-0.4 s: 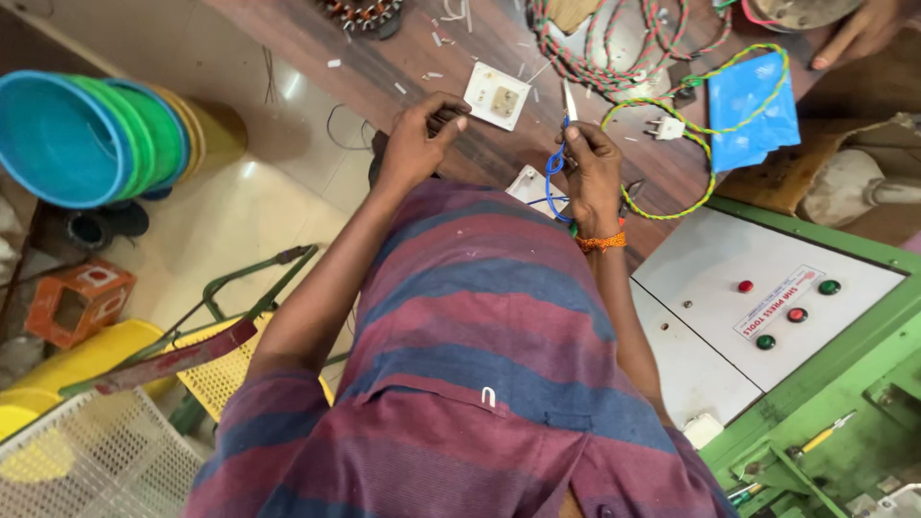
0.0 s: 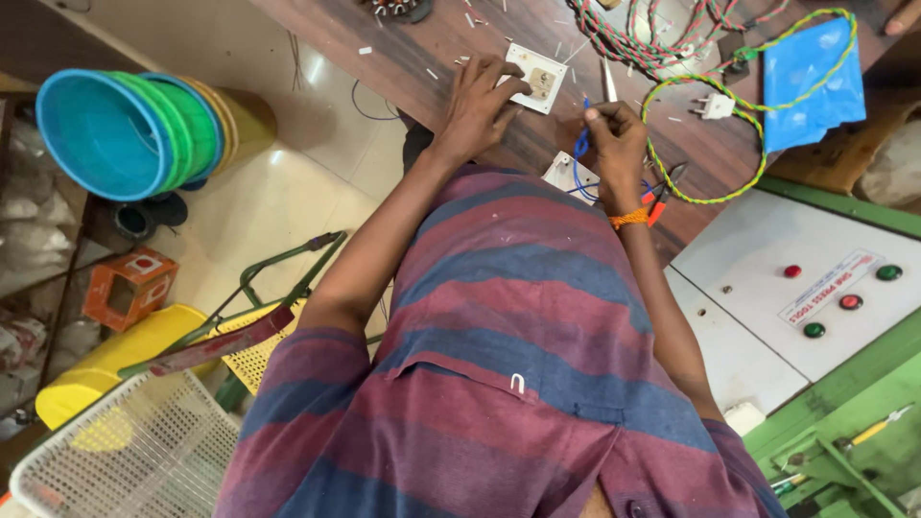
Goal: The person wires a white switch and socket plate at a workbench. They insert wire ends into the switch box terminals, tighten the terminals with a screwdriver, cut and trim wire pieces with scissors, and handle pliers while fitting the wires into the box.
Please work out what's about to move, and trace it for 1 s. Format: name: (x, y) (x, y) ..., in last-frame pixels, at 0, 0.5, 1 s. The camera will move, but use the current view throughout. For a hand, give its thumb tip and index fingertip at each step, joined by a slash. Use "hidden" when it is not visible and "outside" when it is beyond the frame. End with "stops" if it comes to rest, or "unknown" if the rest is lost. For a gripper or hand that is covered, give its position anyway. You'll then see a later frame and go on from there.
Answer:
blue wire: (580, 150) (560, 149) (548, 144)
left hand: (516, 111)/(525, 89) (532, 102)/(533, 77) (556, 96)/(560, 88)
right hand: (588, 112)/(588, 116) (562, 114)/(561, 112) (556, 112)/(557, 111)

